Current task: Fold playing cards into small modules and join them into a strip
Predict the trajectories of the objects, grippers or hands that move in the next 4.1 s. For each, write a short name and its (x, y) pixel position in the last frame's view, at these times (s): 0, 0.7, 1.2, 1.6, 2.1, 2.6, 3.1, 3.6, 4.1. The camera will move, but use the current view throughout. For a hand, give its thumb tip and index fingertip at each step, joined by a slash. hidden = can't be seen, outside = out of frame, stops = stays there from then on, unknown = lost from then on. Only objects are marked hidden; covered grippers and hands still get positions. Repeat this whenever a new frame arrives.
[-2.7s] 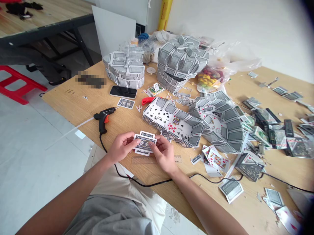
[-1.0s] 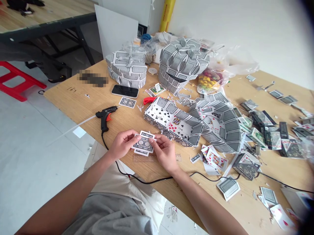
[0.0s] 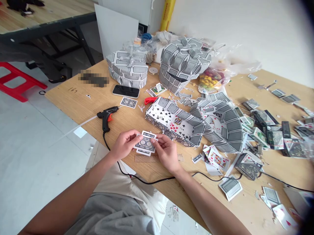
right hand: (151, 140)/(151, 138) (151, 140)/(151, 137) (150, 142)/(149, 140) (150, 142)/(150, 141) (149, 142)/(150, 141) (149, 143)/(149, 141) (151, 143)/(147, 143) (151, 144)/(148, 139) (148, 141)/(147, 144)

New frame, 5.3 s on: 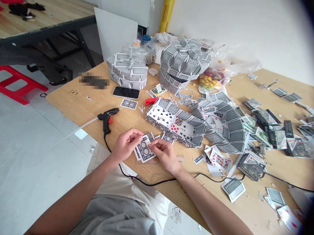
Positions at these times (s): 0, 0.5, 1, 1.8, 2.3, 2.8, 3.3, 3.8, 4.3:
pair of black-patterned playing cards: (145, 149) (145, 149) (145, 149) (146, 142) (146, 140) (150, 136) stops
left hand: (143, 136)/(143, 137) (143, 137)/(143, 138) (143, 137)/(143, 138) (146, 143)/(144, 133) (146, 145)/(147, 140) (146, 140)/(146, 141) (145, 139)/(143, 144) (147, 141)/(147, 141) (147, 145)/(147, 146)
right hand: (146, 146)/(150, 148) (146, 146)/(150, 148) (147, 145)/(149, 148) (151, 142)/(150, 144) (150, 143)/(149, 144) (151, 142)/(151, 142) (152, 141)/(153, 141) (151, 142)/(151, 141) (152, 142)/(153, 139)

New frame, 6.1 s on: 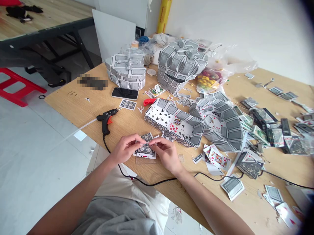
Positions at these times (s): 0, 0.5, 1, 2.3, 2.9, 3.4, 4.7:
left hand: (143, 143)/(145, 145) (143, 141)/(146, 141) (146, 141)/(145, 144) (146, 143)/(142, 139) (146, 144)/(144, 144) (147, 146)/(144, 145) (144, 142)/(145, 138)

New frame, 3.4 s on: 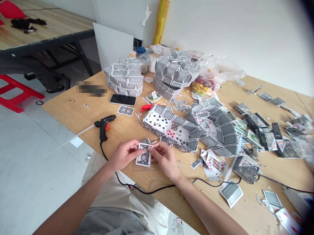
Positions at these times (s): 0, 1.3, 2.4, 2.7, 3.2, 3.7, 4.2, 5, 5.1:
left hand: (144, 152)/(142, 151) (142, 148)/(143, 144) (140, 146)/(140, 148) (139, 146)/(142, 149) (140, 148)/(144, 148) (140, 148)/(140, 151) (143, 149)/(143, 150) (143, 150)/(144, 152) (143, 151)/(144, 153)
right hand: (148, 149)/(150, 151) (148, 149)/(147, 147) (147, 149)/(146, 148) (147, 149)/(146, 149) (147, 149)/(147, 146) (145, 152)/(145, 149) (145, 152)/(146, 149) (144, 152)/(144, 153) (144, 152)/(144, 154)

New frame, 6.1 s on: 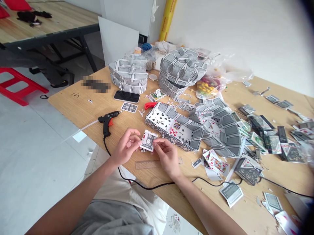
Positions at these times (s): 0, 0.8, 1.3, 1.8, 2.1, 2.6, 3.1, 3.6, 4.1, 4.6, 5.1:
pair of black-patterned playing cards: (148, 140) (147, 141) (148, 139) (148, 141) (149, 141) (148, 142) (150, 150) (149, 147) (147, 144) (153, 149) (150, 144)
left hand: (142, 141)/(141, 137) (146, 147)/(144, 145) (146, 146)/(144, 147) (145, 145)/(138, 143) (146, 146)/(141, 141) (146, 146)/(140, 140) (150, 154)/(152, 150) (148, 150)/(145, 144) (146, 145)/(144, 139) (145, 150)/(149, 148) (144, 150)/(143, 149)
right hand: (153, 143)/(153, 143) (153, 148)/(151, 143) (151, 146)/(150, 147) (150, 145)/(156, 142) (148, 147)/(152, 142) (147, 148)/(150, 145) (154, 142)/(152, 142) (158, 140)/(154, 144) (155, 145)/(154, 143) (162, 148)/(156, 146) (158, 153)/(157, 146)

